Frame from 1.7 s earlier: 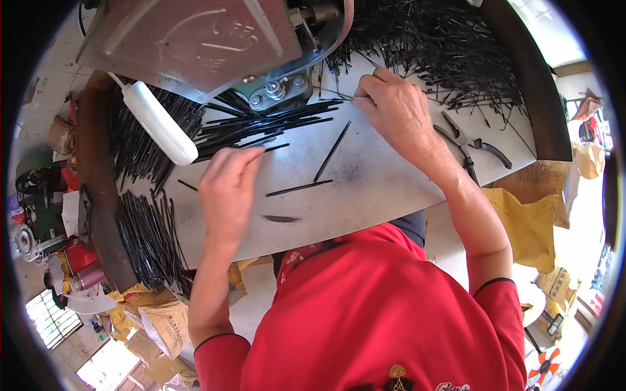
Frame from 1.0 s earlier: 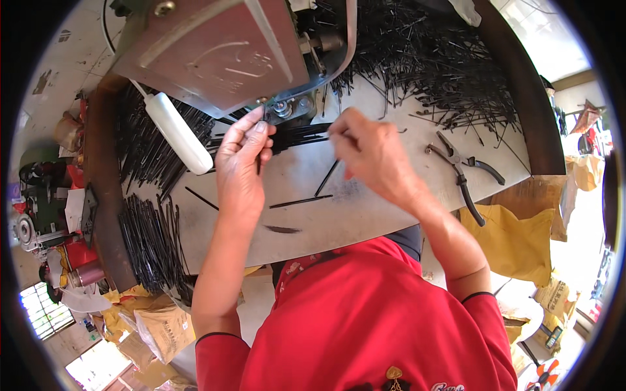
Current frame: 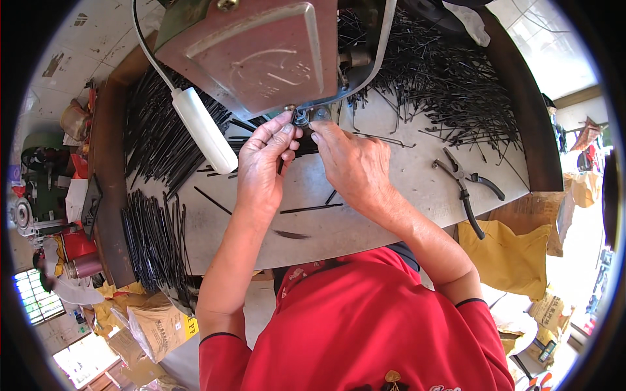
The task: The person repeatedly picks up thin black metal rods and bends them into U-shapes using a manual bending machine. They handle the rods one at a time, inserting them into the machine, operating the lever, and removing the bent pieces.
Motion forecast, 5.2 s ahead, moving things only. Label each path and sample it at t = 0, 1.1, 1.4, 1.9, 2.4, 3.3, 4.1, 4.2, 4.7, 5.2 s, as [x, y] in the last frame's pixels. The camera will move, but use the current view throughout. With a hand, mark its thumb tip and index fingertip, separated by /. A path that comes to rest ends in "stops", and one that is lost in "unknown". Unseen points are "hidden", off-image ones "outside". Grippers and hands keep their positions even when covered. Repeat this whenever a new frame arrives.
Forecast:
short black metal rod: [284, 154] [286, 155] [286, 155] [287, 154] [287, 155] [286, 156] [312, 165] [316, 167] [335, 174] [373, 206]
thin hooked wire: hidden hidden hidden hidden hidden hidden hidden hidden [359, 162] [346, 175]
left hand: [290, 127]/[290, 116] [292, 129]/[293, 116] [292, 127]/[293, 115] [291, 127]/[292, 114] [292, 127]/[293, 115] [292, 127]/[293, 115] [290, 124]/[292, 117] [291, 122]/[293, 116] [313, 177]/[312, 164] [172, 244]/[154, 234]
right hand: [328, 141]/[329, 135] [326, 140]/[328, 137] [319, 140]/[323, 136] [317, 140]/[317, 132] [318, 142]/[319, 134] [317, 141]/[318, 132] [324, 136]/[325, 130] [324, 132]/[324, 126] [347, 171]/[342, 158] [371, 200]/[358, 165]

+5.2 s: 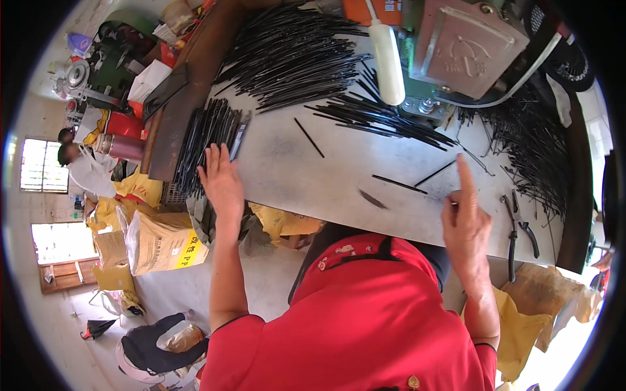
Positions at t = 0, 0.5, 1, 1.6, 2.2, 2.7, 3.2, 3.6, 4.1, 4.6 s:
short black metal rod: [455, 205] [444, 192] [455, 184] [431, 135] [436, 137] [432, 137] [433, 136] [432, 134] [441, 138] [445, 131]
thin hooked wire: [443, 170] [427, 176] [446, 165] hidden hidden hidden hidden hidden hidden hidden
long black metal rib: hidden hidden [324, 89] [395, 149] [393, 149] [401, 155] [401, 151] [404, 153] [385, 147] [408, 160]
left hand: [233, 163]/[220, 145] [297, 111]/[300, 104] [318, 89]/[322, 80] [413, 110]/[413, 101] [414, 113]/[415, 104] [417, 119]/[417, 107] [416, 116]/[416, 104] [418, 118]/[417, 104] [413, 110]/[410, 107] [415, 151]/[411, 137]
right hand: [452, 201]/[460, 164] [434, 188]/[439, 184] [449, 178]/[448, 174] [431, 121]/[422, 120] [437, 121]/[428, 118] [432, 125]/[425, 123] [435, 123]/[426, 120] [432, 122]/[427, 120] [438, 116]/[430, 122] [420, 127]/[416, 120]

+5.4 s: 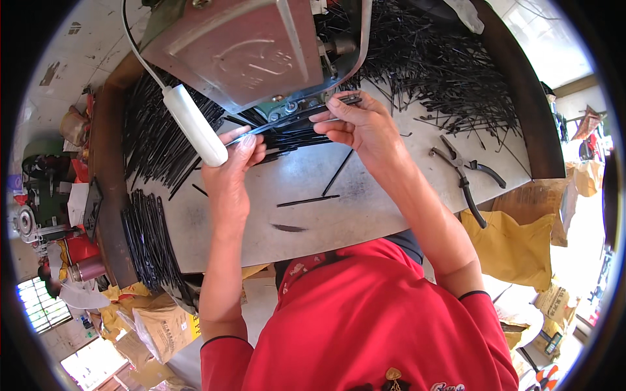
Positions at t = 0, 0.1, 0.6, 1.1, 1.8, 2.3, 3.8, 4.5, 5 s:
long black metal rib: [262, 129] [264, 124] [262, 117] [270, 116] stops
left hand: [250, 140]/[247, 130] [247, 131]/[244, 126] [247, 123]/[246, 124] [258, 125]/[260, 125] [259, 127]/[260, 127] [255, 128]/[258, 126] [257, 128]/[254, 129] [255, 121]/[255, 120] [256, 123]/[252, 124]
right hand: [335, 100]/[334, 102] [335, 98]/[331, 100] [344, 102]/[335, 106] [345, 101]/[336, 102] [344, 104]/[337, 106] [341, 99]/[332, 103] [339, 100]/[330, 105] [342, 85]/[331, 94] [345, 86]/[336, 97]

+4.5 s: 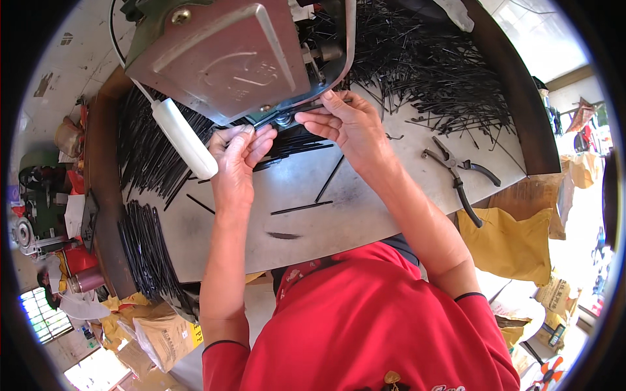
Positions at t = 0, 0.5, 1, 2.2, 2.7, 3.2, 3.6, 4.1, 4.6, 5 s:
long black metal rib: [264, 120] [263, 122] [266, 128] [268, 118] [249, 184] [276, 182] [277, 179] [277, 180] [273, 182] [271, 182]
long thin black wire: hidden hidden hidden hidden hidden [329, 131] [324, 187] [325, 187] [337, 183] [338, 180]
left hand: [246, 129]/[247, 128] [247, 131]/[244, 132] [248, 140]/[247, 140] [218, 128]/[227, 122] [215, 131]/[225, 125] [266, 130]/[265, 123] [277, 124]/[277, 118] stops
right hand: [332, 90]/[321, 99] [334, 90]/[326, 102] [326, 98]/[321, 110] [332, 105]/[324, 114] [439, 114]/[435, 105] [329, 139]/[335, 133] [293, 122]/[295, 130] [295, 119]/[293, 127] [292, 116]/[290, 123] [290, 115]/[290, 123]

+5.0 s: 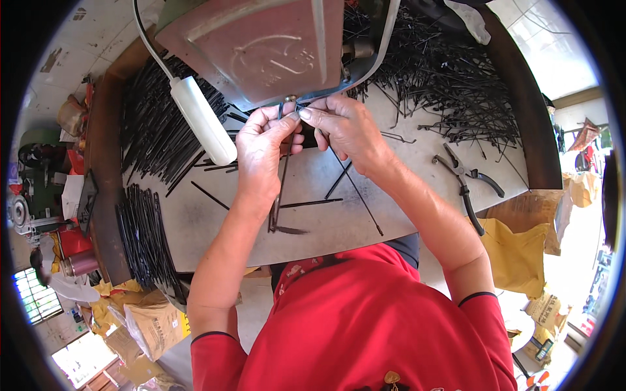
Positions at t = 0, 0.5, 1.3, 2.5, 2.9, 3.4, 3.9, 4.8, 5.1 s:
long black metal rib: [282, 176] [292, 175] [314, 178] [318, 169] [322, 172] [314, 174] hidden hidden hidden
long thin black wire: [349, 179] [356, 176] [362, 180] [345, 174] [347, 176] [351, 177] hidden hidden hidden
short black metal rod: [339, 179] [339, 179] [339, 179] [339, 179] [339, 179] [339, 179] [339, 179] [352, 159] [286, 143]
thin hooked wire: [394, 136] [394, 136] [394, 136] [394, 136] [394, 136] [394, 136] [394, 136] [394, 132] [338, 134]
left hand: [294, 116]/[292, 111] [297, 128]/[291, 129] [302, 129]/[292, 132] [299, 119]/[285, 126] [301, 121]/[286, 128] [300, 116]/[282, 126] [191, 175]/[182, 173] [344, 164]/[343, 157] [294, 142]/[291, 129]
right hand: [307, 109]/[305, 117] [317, 122]/[315, 128] [323, 129]/[314, 134] [315, 119]/[305, 125] [318, 121]/[308, 126] [317, 118]/[307, 127] [324, 174]/[321, 172] [402, 138]/[403, 137] [351, 142]/[346, 141]

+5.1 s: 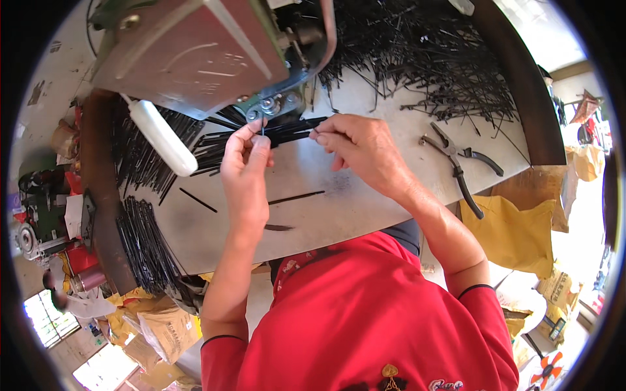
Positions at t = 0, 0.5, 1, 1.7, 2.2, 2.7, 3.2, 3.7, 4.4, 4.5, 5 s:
short black metal rod: [262, 142] [258, 149] [255, 151] [257, 150] [259, 147] [259, 148] [274, 145] [292, 141] [323, 169] [317, 135] [331, 111]
thin hooked wire: [311, 126] hidden hidden hidden hidden hidden hidden hidden [292, 164] [322, 182] [305, 169]
long black metal rib: hidden hidden hidden hidden hidden hidden hidden hidden [166, 209] [176, 206] [238, 188]
left hand: [268, 140]/[264, 127] [264, 121]/[264, 108] [262, 118]/[262, 106] [265, 121]/[264, 107] [264, 121]/[264, 107] [265, 120]/[265, 106] [258, 115]/[261, 106] [280, 141]/[283, 135] [189, 146]/[180, 137] [210, 143]/[200, 126] [234, 149]/[228, 132]
right hand: [324, 133]/[321, 132] [298, 124]/[300, 118] [294, 125]/[292, 113] [299, 128]/[295, 118] [299, 129]/[297, 120] [290, 125]/[290, 117] [290, 119]/[292, 114] [315, 139]/[308, 133] [320, 167]/[318, 158] [314, 146]/[315, 141] [319, 126]/[318, 126]

